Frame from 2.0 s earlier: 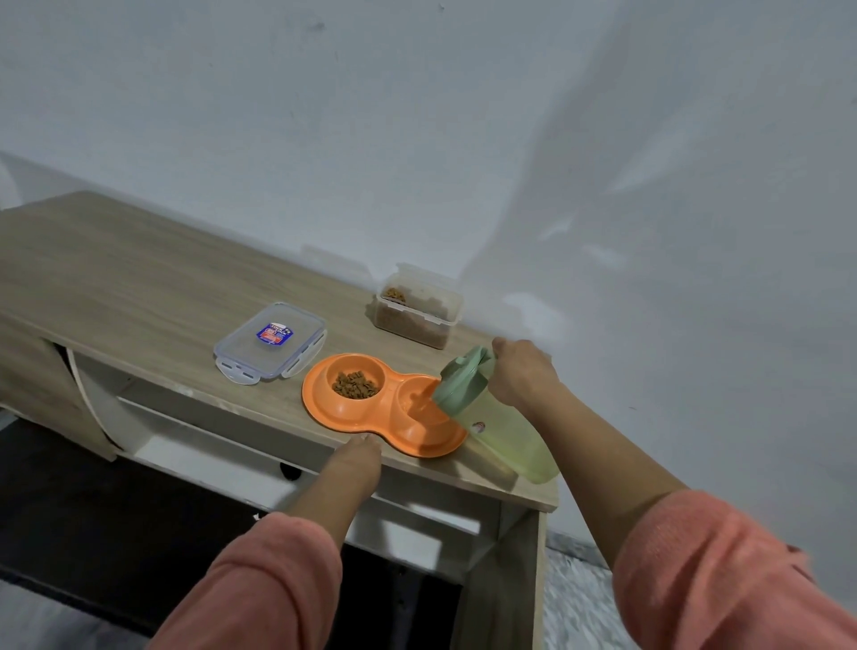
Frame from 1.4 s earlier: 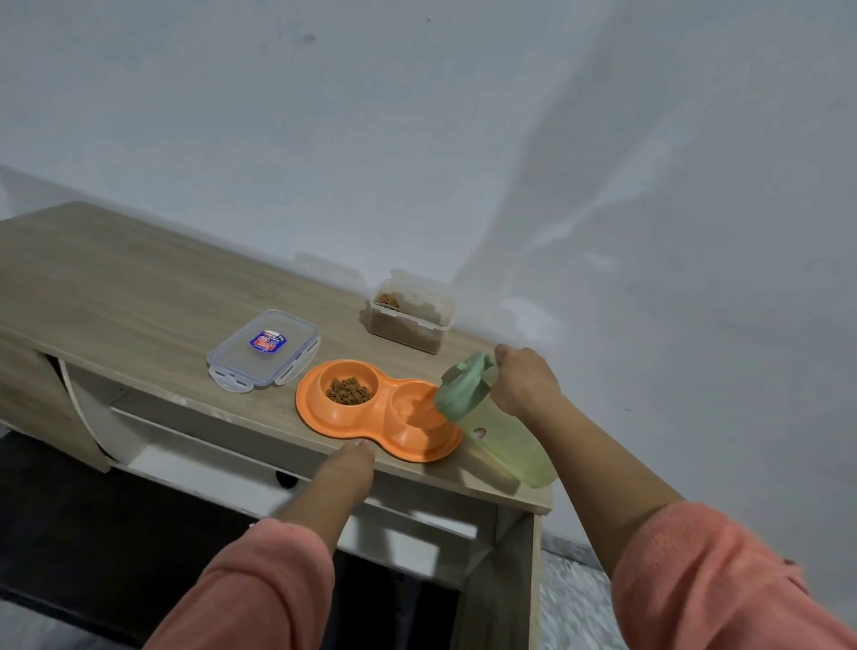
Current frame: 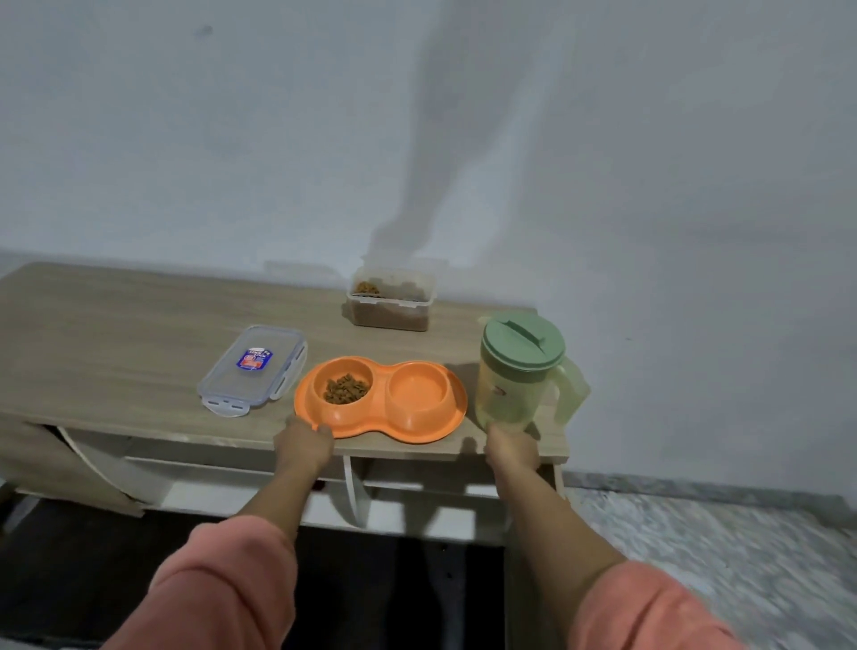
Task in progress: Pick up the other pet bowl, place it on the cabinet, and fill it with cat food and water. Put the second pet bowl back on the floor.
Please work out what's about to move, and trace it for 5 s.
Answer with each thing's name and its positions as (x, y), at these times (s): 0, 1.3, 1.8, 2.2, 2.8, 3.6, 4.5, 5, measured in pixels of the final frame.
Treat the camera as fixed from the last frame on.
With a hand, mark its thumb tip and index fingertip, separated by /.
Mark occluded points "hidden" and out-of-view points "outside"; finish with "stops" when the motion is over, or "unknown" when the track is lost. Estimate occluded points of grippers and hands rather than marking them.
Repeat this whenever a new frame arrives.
orange double pet bowl: (382, 399) (390, 472) (414, 557) (422, 557) (600, 564) (772, 508) (717, 473) (639, 509)
left hand: (321, 427)/(304, 434) (326, 467)/(296, 484) (343, 550)/(320, 568) (352, 541)/(329, 559) (526, 550)/(492, 563) (705, 483)/(654, 497) (685, 469)/(651, 472) (615, 506)/(591, 508)
right hand: (488, 423)/(488, 436) (452, 484)/(494, 506) (485, 576)/(531, 595) (497, 587)/(547, 611) (714, 601)/(755, 622) outside (758, 482)/(768, 501) (669, 513)/(678, 526)

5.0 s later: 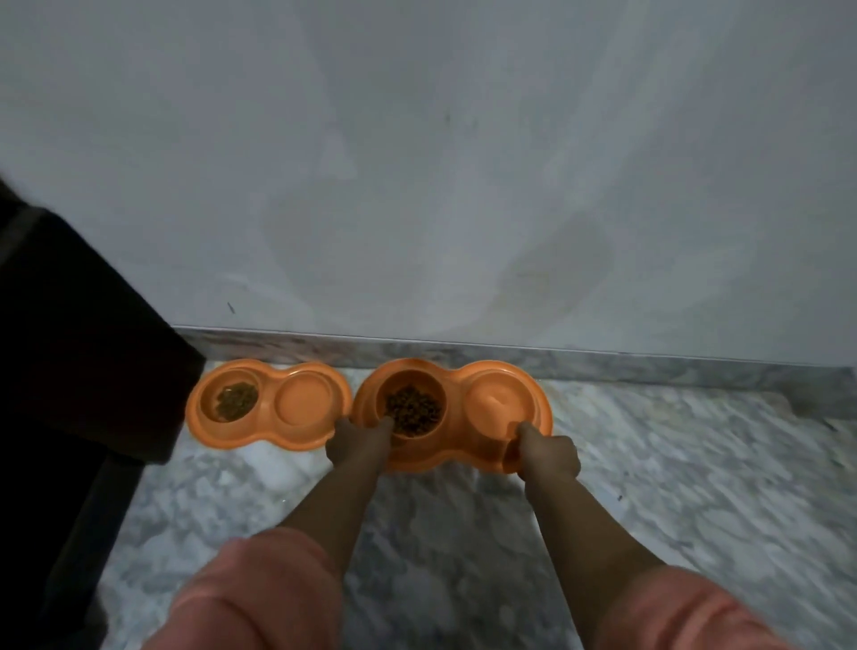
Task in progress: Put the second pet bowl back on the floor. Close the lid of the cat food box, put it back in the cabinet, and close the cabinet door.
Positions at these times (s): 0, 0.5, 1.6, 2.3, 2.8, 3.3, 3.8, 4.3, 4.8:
orange double pet bowl: (451, 414) (439, 411) (428, 413) (420, 419) (420, 419) (420, 419) hidden hidden hidden
left hand: (391, 412)/(352, 415) (390, 417)/(371, 427) (379, 421)/(367, 432) (289, 132)/(200, 167) unknown
right hand: (515, 420)/(535, 441) (487, 416)/(506, 432) (478, 420)/(486, 437) (645, 182)/(686, 234) unknown

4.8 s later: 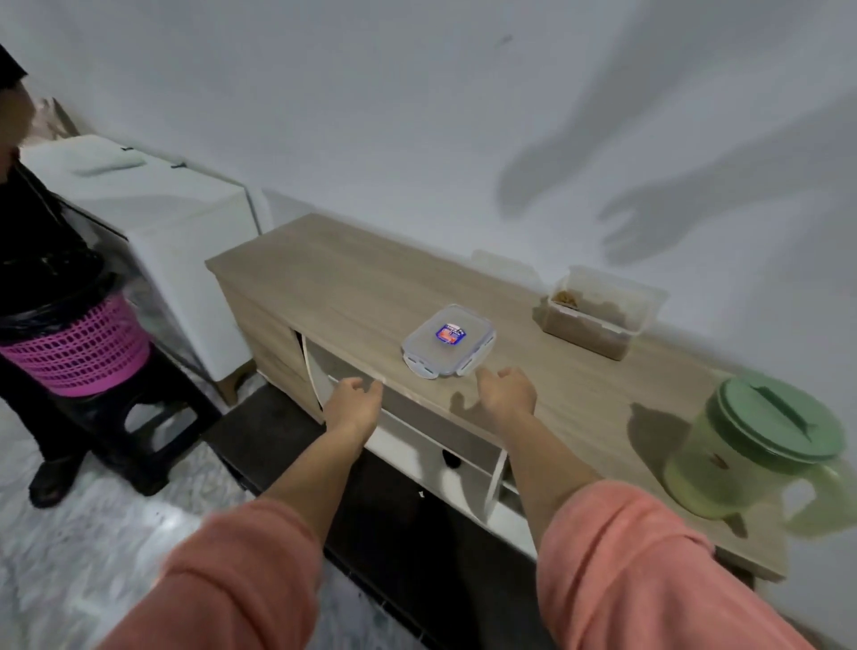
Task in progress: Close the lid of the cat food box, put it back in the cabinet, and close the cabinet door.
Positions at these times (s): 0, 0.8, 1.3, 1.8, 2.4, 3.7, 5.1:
clear lid with blue label: (449, 340) (451, 340) (464, 320) (564, 305) (600, 299) stops
left hand: (377, 378)/(360, 382) (417, 340)/(404, 350) (432, 302)/(436, 305) (517, 306)/(511, 311) (560, 289)/(547, 291) (554, 290)/(556, 280) (583, 308)/(566, 296)
right hand: (488, 369)/(497, 376) (479, 319)/(505, 323) (501, 330)/(498, 327) (594, 327)/(606, 335) (635, 325)/(633, 329) (633, 323)/(649, 323) (582, 317)/(630, 296)

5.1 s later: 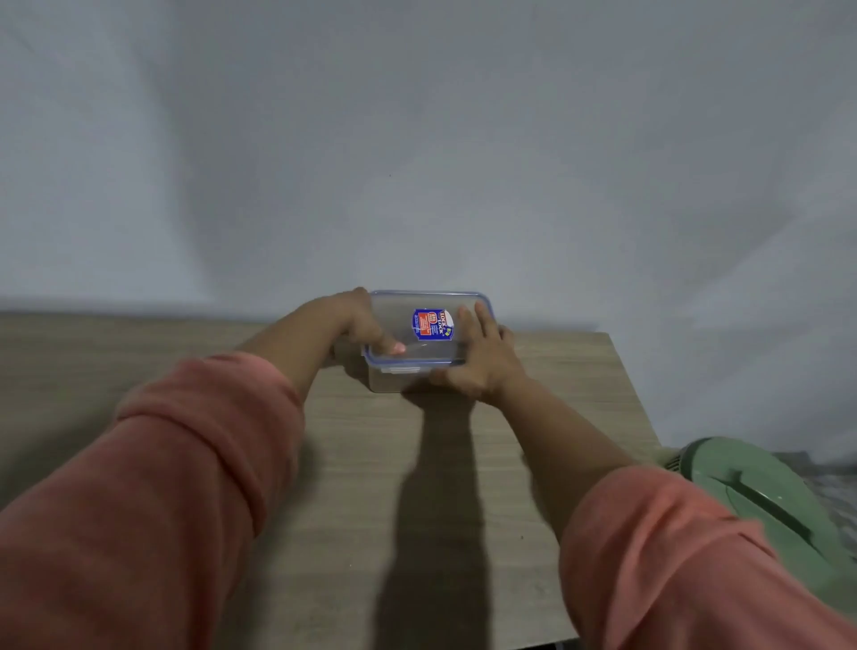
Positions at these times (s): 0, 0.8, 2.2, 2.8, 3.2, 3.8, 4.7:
clear lid with blue label: (430, 328) (418, 373) outside outside (507, 600) (506, 555) (504, 540)
clear cat food box: (426, 355) (416, 389) outside outside (502, 621) (499, 579) (498, 566)
left hand: (421, 358)/(380, 325) (371, 389)/(357, 381) outside outside (484, 637)/(444, 591) (476, 618)/(444, 574) (467, 602)/(446, 582)
right hand: (423, 367)/(465, 304) (458, 389)/(471, 384) outside outside (547, 649)/(568, 598) (517, 613)/(552, 568) (522, 595)/(544, 557)

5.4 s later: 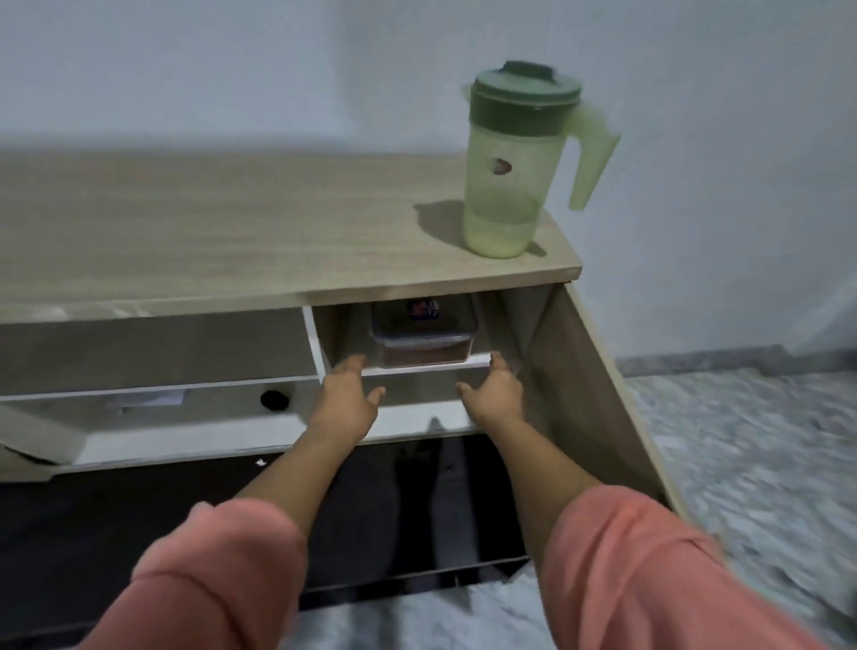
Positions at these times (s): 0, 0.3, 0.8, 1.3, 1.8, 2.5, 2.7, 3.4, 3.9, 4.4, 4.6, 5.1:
wooden cabinet door: (600, 409) (600, 409) (571, 429) (513, 428) (466, 384) (462, 371) (463, 375) (463, 381) (446, 390) stops
left hand: (380, 386)/(360, 355) (360, 330)/(350, 292) (329, 323)/(321, 274) (288, 281)/(328, 262) (266, 272)/(332, 253) (266, 278)/(332, 257) (265, 280)/(333, 256) (265, 282)/(333, 262) (279, 284)/(328, 270) (420, 155)/(424, 204) (448, 128)/(452, 193) (464, 137)/(479, 194)
right hand: (461, 379)/(497, 350) (503, 361)/(523, 321) (554, 398)/(591, 356) (509, 409)/(554, 386) (373, 334)/(378, 372) (336, 301)/(337, 301) (330, 296)/(334, 297) (330, 305)/(333, 300) (364, 293)/(335, 276) (550, 263)/(538, 271) (608, 186)/(577, 209) (612, 155)/(571, 177)

